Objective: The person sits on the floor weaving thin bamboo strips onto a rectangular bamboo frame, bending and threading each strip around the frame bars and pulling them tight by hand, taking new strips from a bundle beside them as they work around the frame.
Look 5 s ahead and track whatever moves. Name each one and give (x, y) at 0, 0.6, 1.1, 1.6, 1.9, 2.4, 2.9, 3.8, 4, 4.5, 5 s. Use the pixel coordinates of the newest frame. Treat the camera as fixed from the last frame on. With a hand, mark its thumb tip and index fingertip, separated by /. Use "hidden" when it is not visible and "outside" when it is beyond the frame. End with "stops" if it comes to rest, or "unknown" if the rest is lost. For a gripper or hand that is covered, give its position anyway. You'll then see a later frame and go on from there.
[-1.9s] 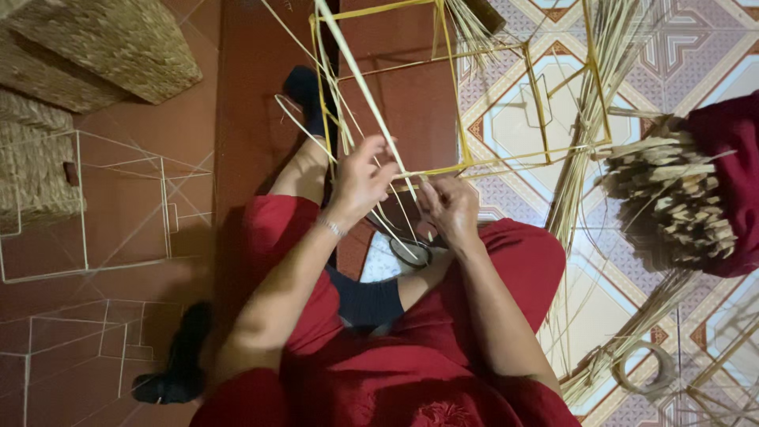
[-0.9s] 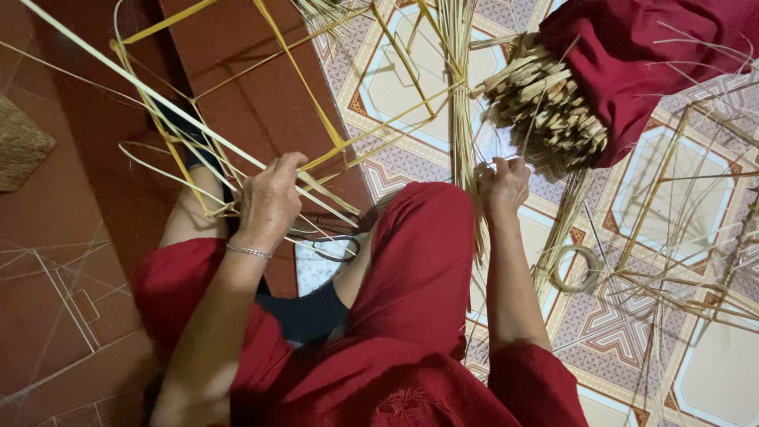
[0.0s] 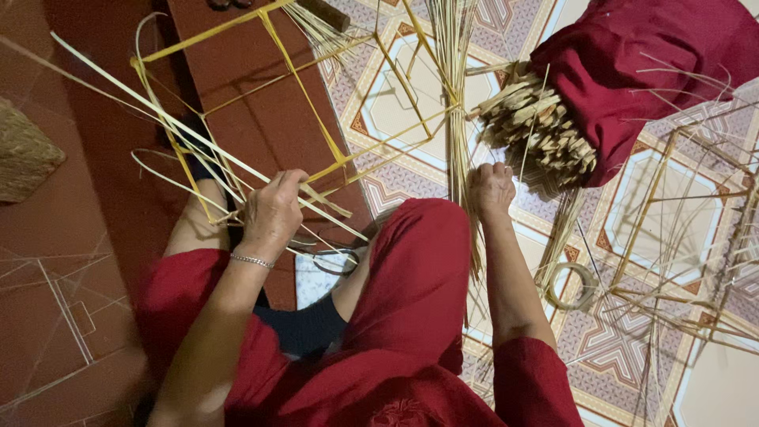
long pale bamboo strip: (190, 133) (182, 135) (227, 159) stops
pale bamboo strip with frayed tip: (491, 157) (428, 240) (385, 246) (384, 240) (389, 236) (424, 201) (418, 202) (333, 151) (359, 153) (362, 149) (348, 136)
thin pale bamboo strip: hidden hidden hidden hidden (516, 166) (446, 227) (437, 165) (385, 210) (378, 164) (364, 144) (350, 126)
flat tan dried fiber strip: (326, 202) (306, 188) (328, 194) (328, 194) (328, 194) (328, 194) (328, 194) hidden hidden hidden hidden
left hand: (292, 186)/(302, 176) (314, 188)/(315, 181) (376, 266)/(377, 271) (373, 270)/(375, 270) (379, 265)/(382, 264) (414, 238)/(418, 228) (420, 233)/(422, 237) (341, 168)/(350, 160) (361, 184)/(369, 176) (370, 167)/(369, 169) (351, 148)/(353, 153)
right hand: (473, 164)/(477, 167) (425, 254)/(424, 245) (456, 247)/(459, 241) (517, 225)/(544, 214) (519, 229)/(519, 229) (453, 214)/(448, 205) (434, 188)/(435, 185) (403, 252)/(399, 246) (392, 237)/(386, 236) (381, 225)/(376, 218) (395, 242)/(392, 244)

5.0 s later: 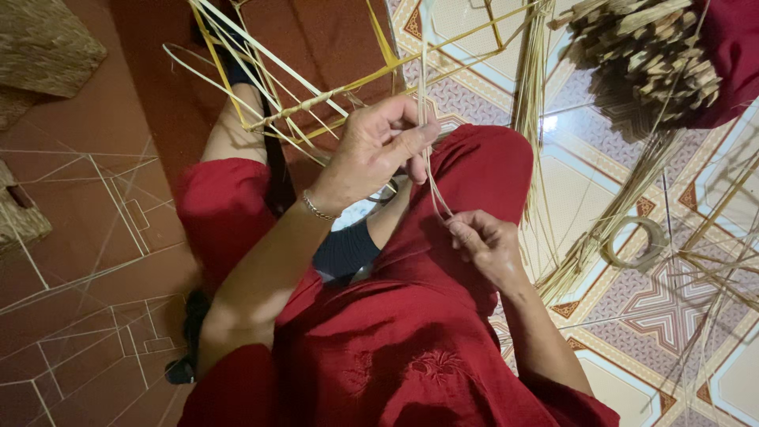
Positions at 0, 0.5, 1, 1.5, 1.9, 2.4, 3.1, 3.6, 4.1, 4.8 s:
yellow rectangular basket frame: (374, 42) (374, 42) (374, 42) (374, 42) (374, 42) (374, 42) outside outside outside outside
pale bamboo strip with frayed tip: (422, 101) (399, 44) outside outside outside outside outside outside outside (358, 4)
thin pale bamboo strip: (427, 89) (395, 23) outside outside outside outside outside outside outside (341, 2)
flat tan dried fiber strip: hidden hidden hidden hidden (386, 41) (384, 53) (374, 71) (371, 86) (391, 108) (418, 119)
left hand: (432, 132)/(434, 136) (432, 119)/(433, 120) (405, 66)/(410, 66) (298, 30)/(304, 31) outside outside outside/(347, 6) (358, 27)/(348, 38) (366, 57)/(358, 67) (390, 62)/(380, 73)
right hand: (457, 226)/(451, 226) (551, 178)/(586, 149) (436, 173)/(433, 168) (439, 120)/(433, 115) (390, 55)/(388, 41) (396, 74)/(397, 77) (390, 88)/(392, 92) (380, 97)/(380, 106) (401, 127)/(408, 119) (439, 135)/(439, 135)

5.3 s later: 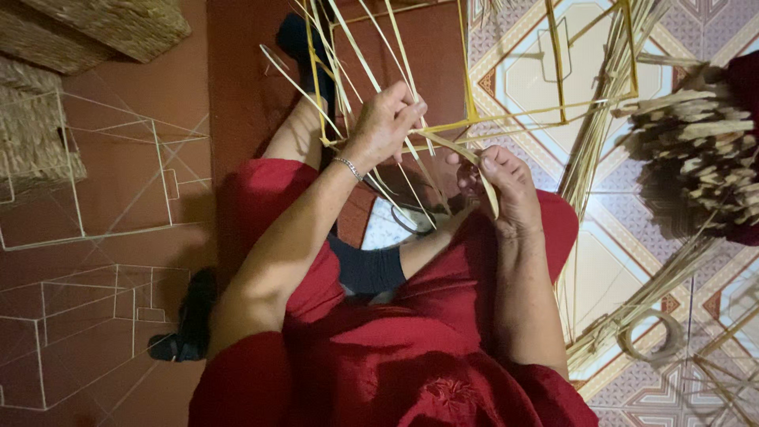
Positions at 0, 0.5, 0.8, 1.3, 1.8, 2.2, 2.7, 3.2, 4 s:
yellow rectangular basket frame: (467, 53) (479, 60) (489, 69) (493, 98) (496, 100) (498, 100) (503, 111) (510, 126) (523, 133)
pale bamboo strip with frayed tip: (401, 50) (409, 55) (400, 61) (430, 78) (430, 74) (418, 69) (409, 80) (419, 84) (466, 92)
thin pale bamboo strip: (385, 42) (371, 43) (378, 55) (395, 65) (369, 53) (345, 42) (352, 58) (343, 61) (379, 109)
flat tan dried fiber strip: (468, 157) (480, 134) (459, 89) (442, 178) (439, 178) (435, 180) (475, 206) (490, 200) (474, 195)
left hand: (424, 106)/(414, 114) (437, 135)/(433, 124) (447, 144)/(451, 139) (442, 158)/(444, 158) (442, 161)/(441, 163) (443, 158)/(443, 146) (433, 184)/(454, 147) (443, 180)/(447, 173) (463, 192)/(465, 193)
right hand: (486, 158)/(480, 167) (487, 99)/(474, 107) (497, 137)/(477, 152) (443, 184)/(447, 181) (432, 191)/(436, 178) (432, 188)/(434, 181) (478, 190)/(472, 179) (480, 199)/(478, 197) (489, 197)/(506, 195)

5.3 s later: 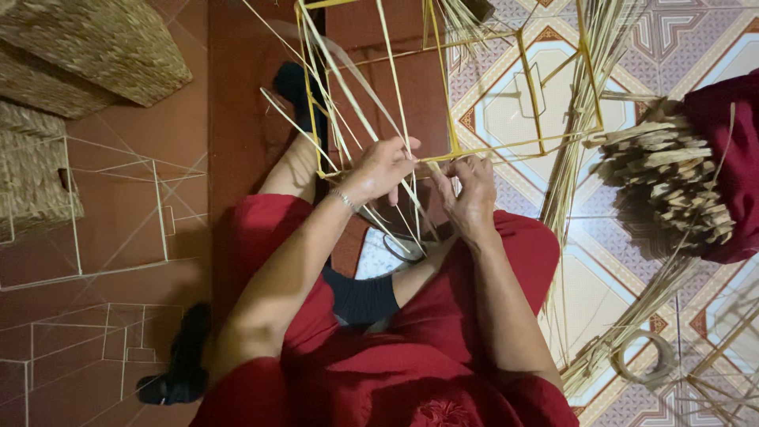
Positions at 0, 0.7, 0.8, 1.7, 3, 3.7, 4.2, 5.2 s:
yellow rectangular basket frame: (448, 77) (431, 94) (426, 96) (388, 77) (401, 51) (414, 40) (421, 49) (420, 52)
pale bamboo strip with frayed tip: (394, 71) (360, 76) (351, 75) (304, 36) (322, 22) (321, 37) stops
thin pale bamboo strip: (350, 65) (342, 111) (331, 110) (303, 99) hidden hidden hidden hidden
pale bamboo strip: hidden hidden hidden (556, 176) hidden (401, 57) outside (378, 44)
flat tan dried fiber strip: (434, 167) (428, 176) (431, 195) (398, 175) (406, 145) (407, 146) (408, 146) (421, 141)
left hand: (413, 163)/(416, 148) (413, 166)/(428, 157) (405, 165)/(418, 160) (378, 147)/(387, 143) (388, 121)/(399, 114) (402, 127)/(397, 129) (220, 4)/(224, 2) (399, 116)/(391, 119)
right hand: (436, 173)/(446, 174) (448, 187)/(452, 192) (492, 184)/(488, 189) (558, 193)/(560, 194) (607, 227)/(606, 224) (405, 157)/(405, 152) (411, 154)/(414, 156) (437, 141)/(432, 147)

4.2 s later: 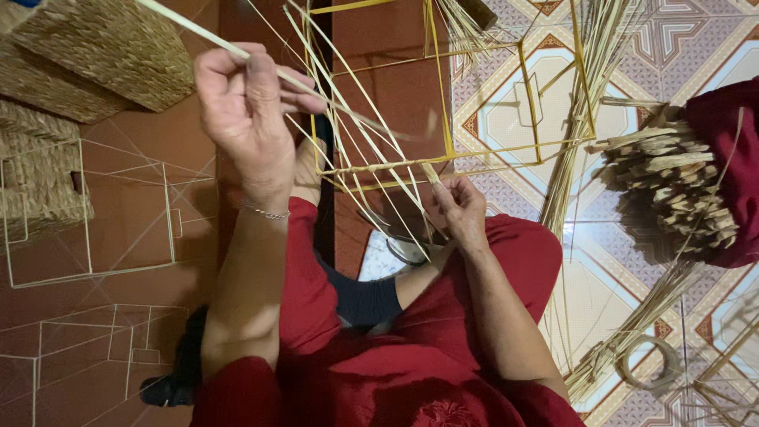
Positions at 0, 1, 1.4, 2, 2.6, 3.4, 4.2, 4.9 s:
yellow rectangular basket frame: (448, 83) (449, 88) (452, 93) (452, 108) (449, 101) (448, 96) (449, 96) (449, 87)
pale bamboo strip: (243, 55) (406, 78) (395, 90) (401, 109) (410, 102) (374, 103) (404, 93) (398, 81)
flat tan dried fiber strip: (432, 176) (447, 173) (442, 157) (440, 132) (429, 186) (432, 182) (445, 193) (438, 161)
left hand: (263, 62)/(266, 57) (425, 149)/(417, 151) (425, 166)/(419, 157) (429, 169)/(438, 165) (423, 165)/(426, 169) (428, 172)/(433, 161) (421, 190)/(434, 160) (430, 172)/(428, 153)
right hand: (435, 183)/(438, 185) (464, 174)/(458, 179) (455, 157)/(444, 153) (433, 195)/(435, 187) (428, 195)/(436, 189) (439, 191)/(436, 194) (446, 207)/(446, 181) (445, 148)/(451, 147)

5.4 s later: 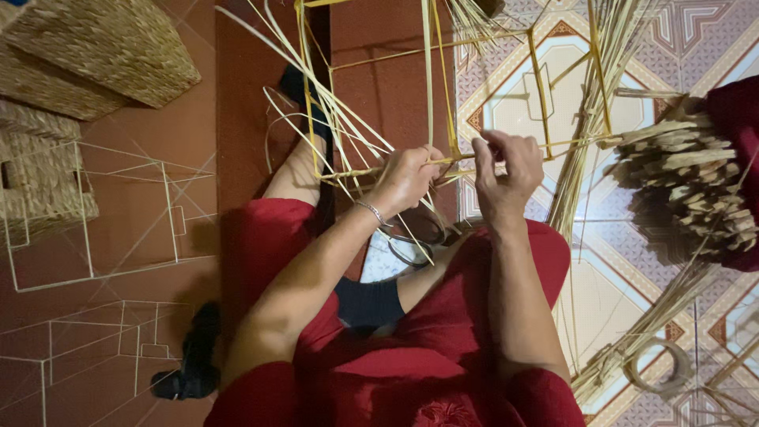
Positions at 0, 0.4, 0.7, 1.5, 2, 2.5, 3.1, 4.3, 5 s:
yellow rectangular basket frame: (453, 77) (450, 79) (449, 79) (445, 78) (421, 93) (401, 91) (402, 91) (403, 86) (420, 76)
pale bamboo strip: (428, 71) (423, 69) (397, 70) (437, 120) (376, 59) (342, 34) (340, 49) (329, 48) (377, 79)
flat tan dried fiber strip: (457, 159) (449, 174) (440, 158) (444, 170) (432, 173) (407, 172) (410, 177) (410, 178) (425, 163)
flat tan dried fiber strip: hidden hidden hidden hidden hidden hidden hidden (674, 192) (552, 208)
left hand: (440, 164)/(444, 165) (433, 168)/(436, 168) (434, 163)/(427, 147) (435, 159)/(438, 167) (425, 164)/(426, 168) (398, 165)/(399, 170) (401, 169)/(400, 174) (401, 170)/(401, 172) (426, 224)/(431, 207)
right hand: (476, 137)/(482, 133) (448, 180)/(456, 166) (442, 149)/(450, 145) (440, 185)/(451, 170) (431, 178)/(447, 173) (412, 177)/(421, 175) (479, 190)/(478, 180) (669, 196)/(668, 202) (420, 257)/(428, 251)

